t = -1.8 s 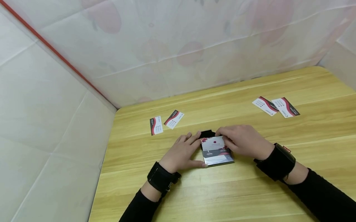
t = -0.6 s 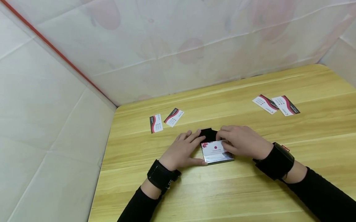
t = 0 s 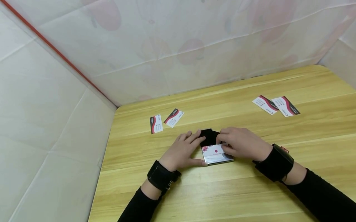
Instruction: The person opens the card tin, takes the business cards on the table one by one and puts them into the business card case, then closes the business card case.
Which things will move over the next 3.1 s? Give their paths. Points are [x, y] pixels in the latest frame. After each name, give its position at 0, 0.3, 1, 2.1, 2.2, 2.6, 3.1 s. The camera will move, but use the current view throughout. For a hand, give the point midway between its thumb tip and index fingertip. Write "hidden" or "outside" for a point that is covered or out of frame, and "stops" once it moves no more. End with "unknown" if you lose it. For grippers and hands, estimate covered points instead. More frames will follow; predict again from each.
right hand: [224, 148] [225, 149] [225, 149] [224, 150] [224, 150] [228, 141] [257, 116]

